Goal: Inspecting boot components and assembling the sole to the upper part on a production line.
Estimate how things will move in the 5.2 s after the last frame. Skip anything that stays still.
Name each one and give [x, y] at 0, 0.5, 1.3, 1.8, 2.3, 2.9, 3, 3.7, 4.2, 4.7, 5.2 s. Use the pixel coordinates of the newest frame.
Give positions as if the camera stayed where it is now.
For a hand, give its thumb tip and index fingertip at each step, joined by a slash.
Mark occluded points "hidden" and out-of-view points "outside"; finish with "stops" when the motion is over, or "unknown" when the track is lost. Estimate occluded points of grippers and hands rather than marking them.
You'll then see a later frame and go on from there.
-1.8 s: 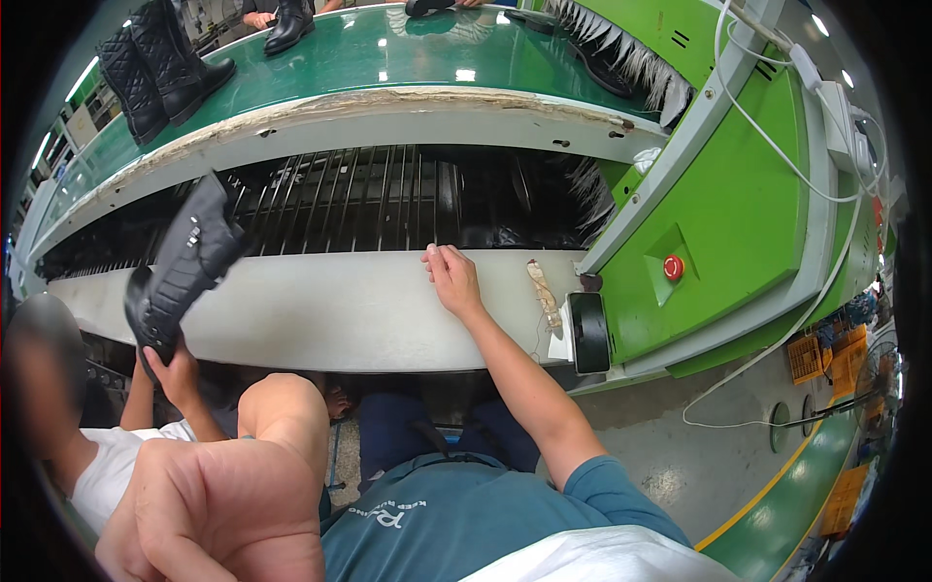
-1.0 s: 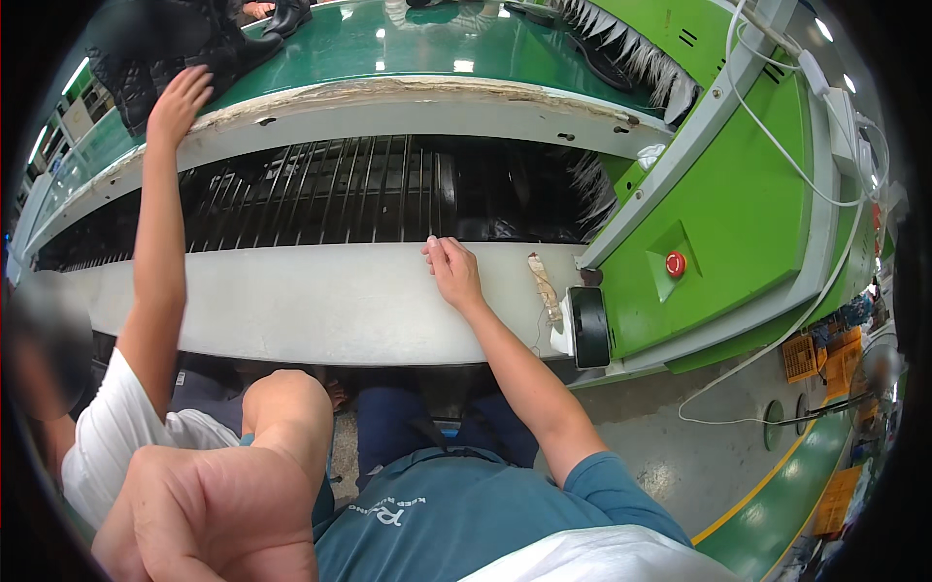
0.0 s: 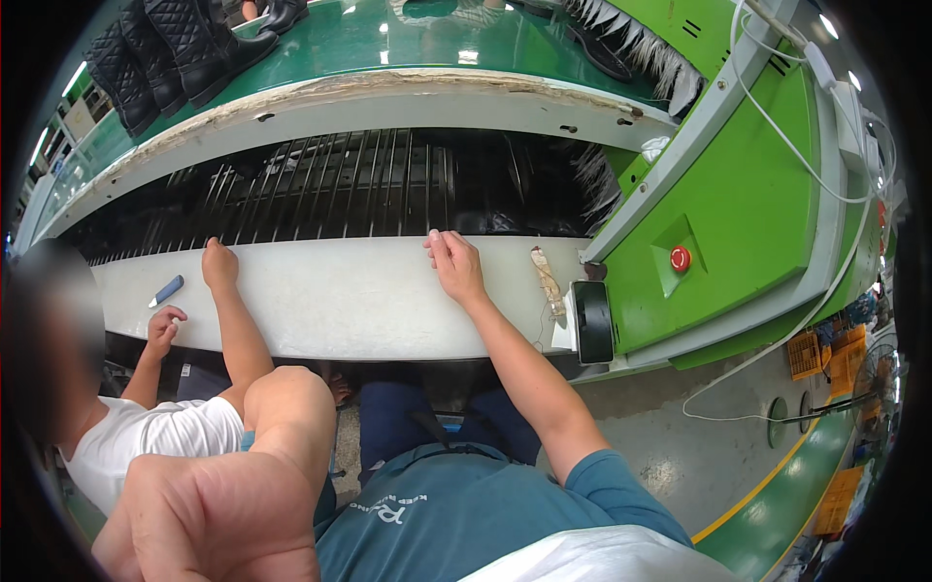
black rubber boot sole: [604, 55] [604, 55] [604, 55] [604, 55] [604, 55] [604, 55] [604, 55] [585, 33] [554, 19] [322, 51] [322, 51]
right hand: [433, 233]/[430, 248] [433, 233]/[430, 248] [439, 233]/[434, 248] [442, 230]/[441, 245] [444, 228]/[440, 248] [474, 217]/[461, 230] [475, 197]/[461, 210] [594, 53]/[620, 45] [574, 13]/[572, 17] [425, 22]/[438, 22] [573, 47]/[587, 60]

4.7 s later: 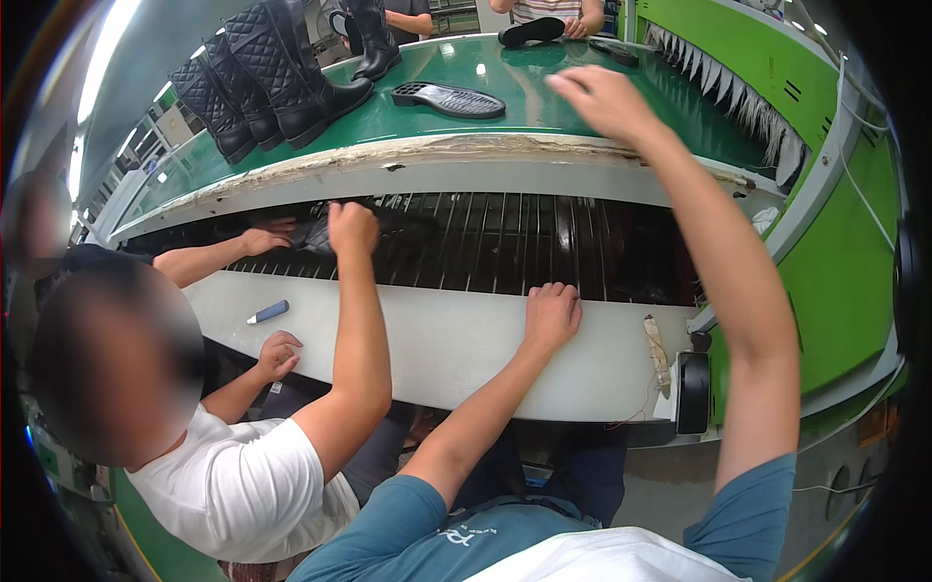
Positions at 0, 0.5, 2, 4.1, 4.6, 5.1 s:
left hand: [576, 302]/[573, 299] [576, 303]/[574, 299] [583, 345]/[580, 340] unknown
right hand: [552, 82]/[562, 80] [687, 109]/[698, 120] [676, 99]/[686, 101] unknown

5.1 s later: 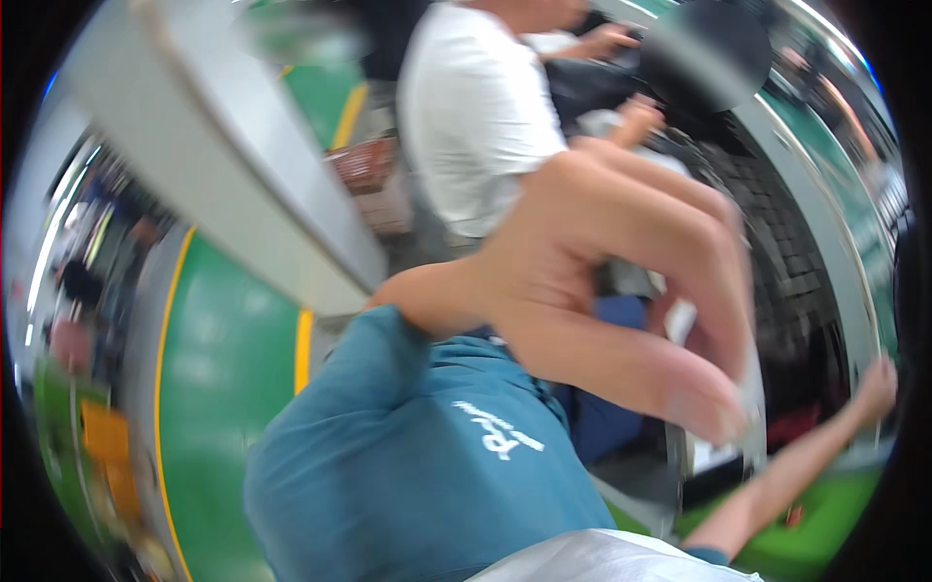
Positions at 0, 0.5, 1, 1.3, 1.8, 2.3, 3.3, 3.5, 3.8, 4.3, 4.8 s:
black rubber boot sole: hidden hidden hidden hidden hidden hidden [766, 322] [715, 337] [710, 342] [704, 275] [704, 275]
left hand: [689, 439]/[711, 374] [746, 334]/[748, 327] [746, 331]/[745, 327] [750, 338]/[748, 334] [751, 338]/[749, 335] [771, 283]/[770, 284] [792, 297]/[798, 287] [707, 332]/[718, 323] [711, 335]/[716, 331] [751, 250]/[748, 251] [729, 249]/[729, 248]
right hand: [883, 355]/[885, 362] [884, 346]/[883, 355] [883, 356]/[878, 371] [888, 378]/[885, 392] unknown

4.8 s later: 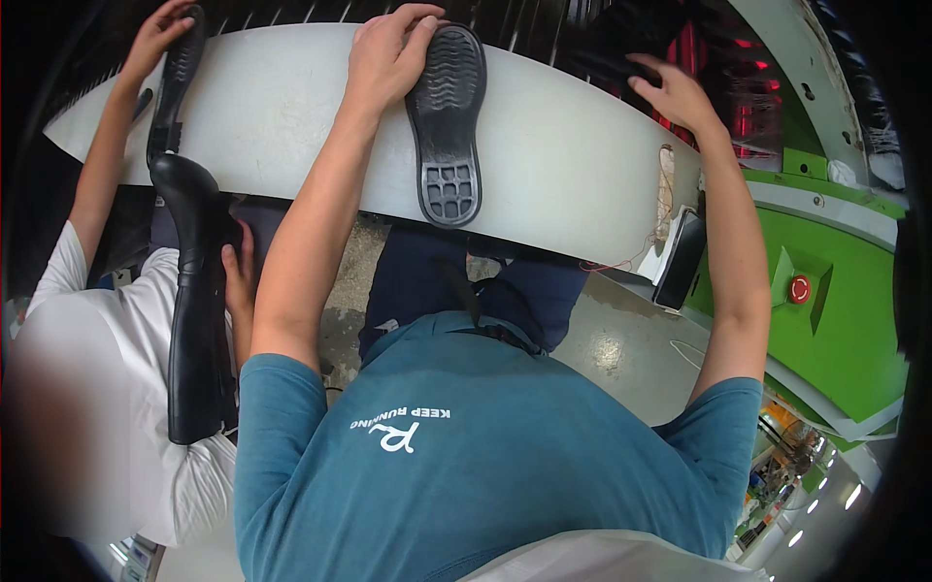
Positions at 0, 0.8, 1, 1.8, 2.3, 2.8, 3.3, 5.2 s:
black rubber boot sole: [447, 125] [447, 125] [447, 125] [447, 125] [447, 125] [447, 125] [447, 125] [486, 131]
tall black quilted boot upper: [619, 39] [669, 71] [700, 117] [714, 283] [674, 250] [583, 209] [656, 284] [632, 311]
left hand: [428, 16]/[424, 8] [437, 18]/[436, 16] [433, 11]/[432, 15] [794, 294]/[822, 348] [799, 306]/[823, 325] [815, 77]/[769, 43] [733, 199]/[689, 214] [500, 38]/[482, 10]
right hand: [633, 85]/[632, 57] [721, 83]/[726, 72] [811, 98]/[804, 86] [800, 313]/[767, 251] [748, 238]/[714, 238] [575, 190]/[571, 173] [633, 372]/[644, 337] [642, 175]/[569, 163]

